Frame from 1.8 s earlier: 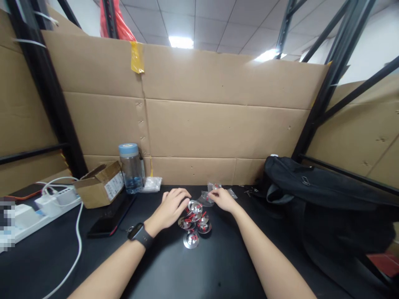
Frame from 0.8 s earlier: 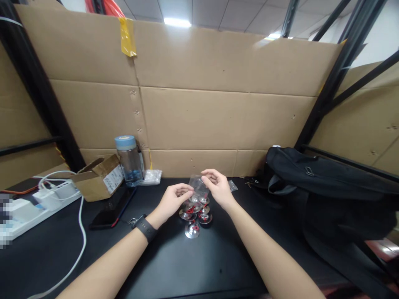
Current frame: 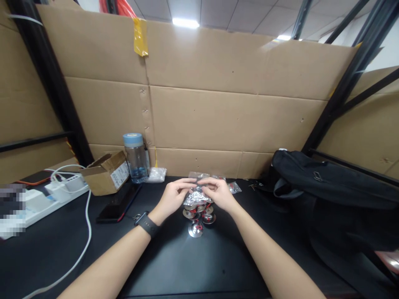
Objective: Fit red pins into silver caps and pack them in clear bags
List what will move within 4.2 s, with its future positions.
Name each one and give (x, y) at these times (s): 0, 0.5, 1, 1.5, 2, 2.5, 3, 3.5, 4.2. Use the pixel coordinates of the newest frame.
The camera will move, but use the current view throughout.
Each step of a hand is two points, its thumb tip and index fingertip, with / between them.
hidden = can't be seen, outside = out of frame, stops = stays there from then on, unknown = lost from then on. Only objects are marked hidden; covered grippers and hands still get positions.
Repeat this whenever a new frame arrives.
clear plastic bag: (198, 190) (199, 182) (194, 181) (158, 162) (157, 174) (157, 174) (156, 174) hidden hidden
clear plastic bag: hidden hidden hidden hidden (218, 180) (216, 181) (209, 179) (205, 190) (202, 191)
left hand: (190, 187)/(197, 186) (198, 202)/(201, 185) (194, 194)/(200, 193) (160, 172)/(165, 170) (154, 188)/(160, 180) (157, 188)/(160, 181) (189, 185)/(190, 173) (200, 194)/(195, 183) (199, 195)/(198, 195)
right hand: (202, 189)/(198, 184) (203, 185)/(204, 172) (202, 186)/(205, 174) (211, 180)/(213, 172) (226, 182)/(223, 174) (221, 187)/(217, 179) (215, 177)/(210, 175) (209, 185)/(205, 181) (205, 184)/(206, 178)

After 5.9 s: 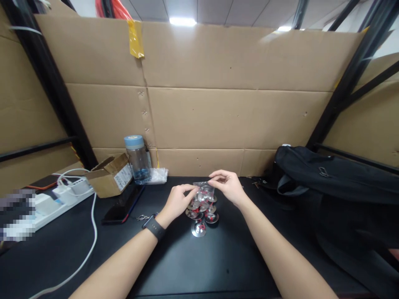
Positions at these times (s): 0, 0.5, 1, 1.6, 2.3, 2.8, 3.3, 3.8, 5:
clear plastic bag: (203, 194) (205, 189) (203, 189) (198, 188) (182, 173) (161, 176) (161, 174) hidden hidden
clear plastic bag: hidden hidden (238, 187) (238, 187) (238, 187) (234, 189) (234, 185) (232, 189) (207, 199)
left hand: (198, 189)/(202, 190) (197, 188)/(200, 189) (196, 187)/(198, 187) (197, 189)/(193, 178) (178, 181)/(185, 180) (160, 182)/(163, 181) (165, 179)/(164, 182) (177, 178)/(178, 178) (203, 200)/(204, 196)
right hand: (211, 180)/(212, 176) (210, 180)/(212, 178) (210, 178)/(212, 175) (203, 186)/(207, 174) (209, 181)/(211, 170) (236, 181)/(233, 176) (235, 194)/(229, 182) (238, 196)/(229, 188) (207, 188)/(206, 185)

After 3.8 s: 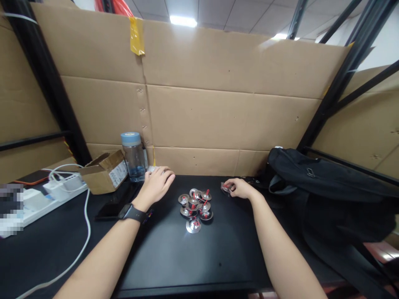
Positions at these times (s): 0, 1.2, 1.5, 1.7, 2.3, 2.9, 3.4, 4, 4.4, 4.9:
clear plastic bag: (226, 188) (202, 197) (202, 192) (201, 192) (193, 184) (194, 178) (154, 174) stops
silver cap: hidden hidden hidden hidden hidden hidden hidden (200, 206) (195, 204) (195, 193)
left hand: (173, 176)/(174, 176) (198, 198)/(198, 194) (198, 198)/(199, 194) (195, 190)/(197, 191) (191, 184)/(187, 175) (191, 191)/(197, 188) (160, 178)/(157, 184) (182, 180)/(183, 184) (185, 187)/(187, 191) (192, 193)/(193, 195)
right hand: (232, 195)/(224, 187) (202, 186)/(202, 183) (204, 182)/(203, 180) (204, 179)/(204, 174) (199, 186)/(201, 173) (200, 182)/(203, 172) (208, 179)/(208, 173) (202, 217)/(195, 205) (201, 212)/(194, 196) (196, 203)/(191, 188)

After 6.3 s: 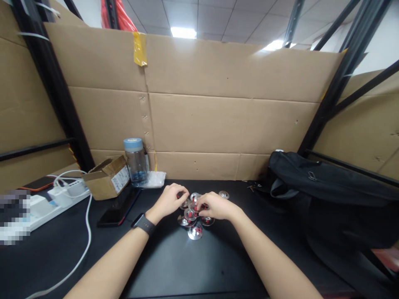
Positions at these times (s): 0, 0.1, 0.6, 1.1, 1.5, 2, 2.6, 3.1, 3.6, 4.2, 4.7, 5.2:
silver cap: hidden (196, 202) (195, 200) (204, 189) (225, 193) hidden hidden hidden hidden hidden hidden hidden
silver cap: hidden hidden hidden hidden hidden (208, 200) (199, 198) (209, 186) (224, 192) hidden hidden (224, 195)
silver cap: hidden hidden hidden hidden hidden hidden hidden hidden (207, 202) (205, 196) (195, 196) (212, 183)
red pin: hidden hidden (199, 202) (183, 185) (177, 195) hidden hidden hidden hidden hidden hidden hidden
red pin: hidden hidden hidden hidden hidden hidden (196, 193) (189, 187) (177, 194) hidden hidden hidden
red pin: hidden hidden hidden hidden hidden hidden hidden hidden hidden (207, 197) (199, 197) (180, 187)
left hand: (188, 194)/(190, 197) (190, 194)/(191, 198) (198, 202)/(198, 203) (181, 186)/(179, 188) (174, 193)/(173, 195) (178, 192)/(178, 194) (195, 194)/(195, 195) (185, 189)/(184, 192) (174, 194)/(175, 195) (181, 190)/(185, 191) (196, 196)/(197, 197) (177, 187)/(178, 188)
right hand: (201, 214)/(197, 214) (199, 207)/(197, 208) (198, 197)/(198, 197) (209, 187)/(208, 189) (226, 188)/(228, 189) (211, 199)/(209, 199) (197, 193)/(199, 193) (208, 194)/(207, 187) (221, 199)/(218, 194) (208, 194)/(205, 195) (199, 195)/(197, 193) (215, 184)/(213, 181)

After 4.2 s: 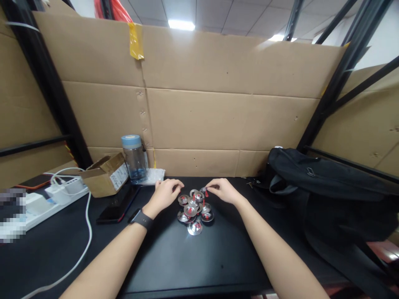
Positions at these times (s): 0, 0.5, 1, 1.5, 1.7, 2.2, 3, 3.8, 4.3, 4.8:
silver cap: (204, 193) (194, 193) (211, 179) (222, 191) hidden hidden hidden hidden hidden hidden
silver cap: hidden hidden hidden hidden hidden (196, 192) (206, 186) (223, 190) (221, 192) hidden
red pin: (206, 194) (199, 193) (180, 184) (176, 190) hidden hidden hidden hidden hidden hidden
left hand: (180, 187)/(184, 188) (195, 193)/(196, 194) (177, 184)/(177, 185) (172, 191)/(173, 193) (173, 190)/(174, 192) (185, 191)/(187, 191) (182, 187)/(181, 189) (177, 189)/(178, 190) (178, 189)/(179, 191) (180, 191)/(182, 193)
right hand: (207, 190)/(205, 191) (199, 191)/(197, 189) (214, 180)/(213, 178) (223, 189)/(222, 186) (207, 192)/(204, 187) (197, 190)/(198, 190) (201, 194)/(203, 184) (220, 194)/(222, 189) (221, 191)/(217, 190) (203, 193)/(199, 193)

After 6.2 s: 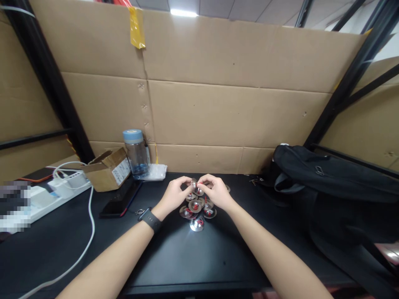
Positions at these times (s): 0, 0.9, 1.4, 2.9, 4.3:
silver cap: (196, 187) (219, 181) (224, 188) (224, 188) hidden
silver cap: hidden (199, 192) (199, 192) (194, 191) (225, 187)
red pin: (198, 186) (181, 184) hidden hidden hidden
left hand: (195, 186)/(195, 185) (179, 184)/(178, 187) (192, 192)/(200, 191) (193, 193)/(195, 195) (176, 185)/(178, 187)
right hand: (198, 185)/(198, 186) (214, 188)/(217, 181) (224, 194)/(223, 185) (224, 187)/(225, 184) (224, 188)/(223, 182)

